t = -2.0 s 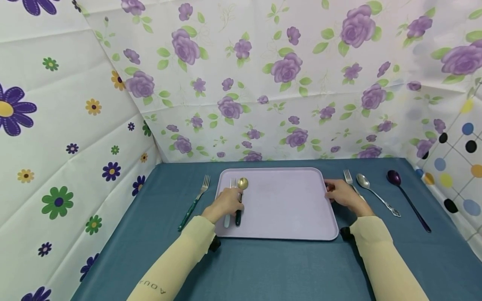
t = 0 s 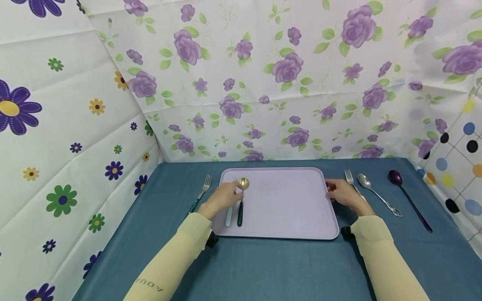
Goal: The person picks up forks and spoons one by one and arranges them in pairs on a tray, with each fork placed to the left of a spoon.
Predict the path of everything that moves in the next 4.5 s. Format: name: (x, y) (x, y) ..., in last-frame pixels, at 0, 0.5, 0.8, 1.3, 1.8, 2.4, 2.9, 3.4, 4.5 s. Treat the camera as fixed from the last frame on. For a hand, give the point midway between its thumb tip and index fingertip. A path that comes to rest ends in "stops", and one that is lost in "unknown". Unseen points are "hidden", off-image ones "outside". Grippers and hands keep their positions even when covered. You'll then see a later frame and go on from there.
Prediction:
left hand: (241, 191) (225, 182) (221, 182) (215, 183) (210, 183) (206, 187) (203, 192) (201, 194) (200, 195)

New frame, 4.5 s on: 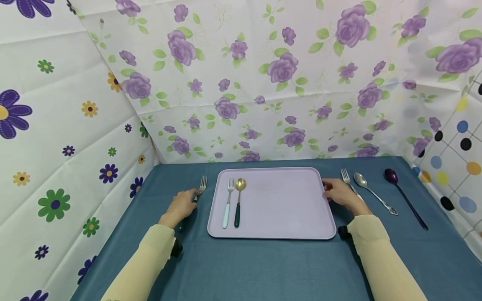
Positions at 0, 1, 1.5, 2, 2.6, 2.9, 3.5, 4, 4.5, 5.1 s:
fork with dark green handle: (194, 201) (197, 198) (200, 196) (204, 195) (210, 192) (212, 192) (221, 196) (231, 196) (235, 198) (242, 197)
left hand: (196, 197) (200, 191) (203, 189) (206, 187) (212, 185) (215, 185) (224, 187) (233, 188) (238, 190) (243, 189)

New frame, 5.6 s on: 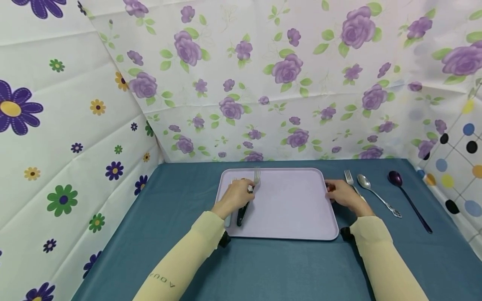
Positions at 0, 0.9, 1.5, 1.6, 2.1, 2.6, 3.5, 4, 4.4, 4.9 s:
fork with dark green handle: (249, 196) (258, 197) (263, 199) stops
left hand: (251, 189) (258, 191) (261, 194) (262, 196) (262, 198) (261, 198) (262, 196) (251, 186) (244, 182) (237, 183)

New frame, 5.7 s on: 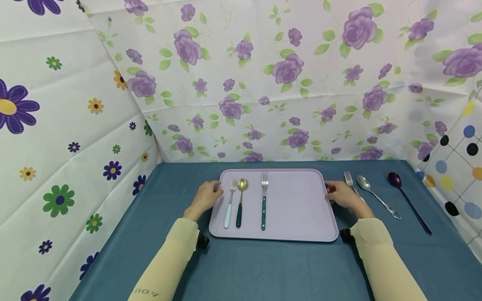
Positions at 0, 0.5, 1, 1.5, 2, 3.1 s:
right hand: (319, 188) (319, 188) (320, 188) (320, 188) (320, 187) (353, 177)

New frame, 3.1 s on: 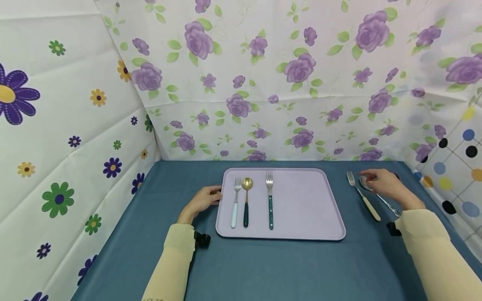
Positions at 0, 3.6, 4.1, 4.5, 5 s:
long dark purple spoon: (396, 177) (392, 192) (372, 187) (362, 187) (345, 187)
right hand: (357, 177) (383, 179) (363, 176) (352, 176) (334, 177)

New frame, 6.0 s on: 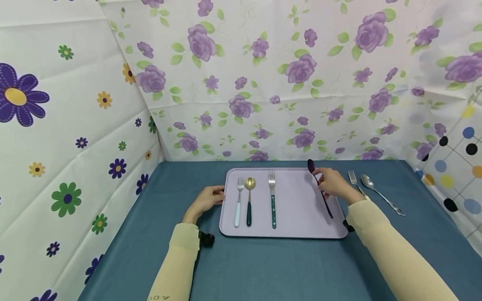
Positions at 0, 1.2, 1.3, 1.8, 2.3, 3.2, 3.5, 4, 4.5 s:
long dark purple spoon: (321, 190) (298, 197) (297, 197) (291, 197) (289, 199) stops
right hand: (312, 178) (292, 184) (291, 184) (286, 185) (283, 188) (281, 190) (282, 189) (292, 178) (310, 176)

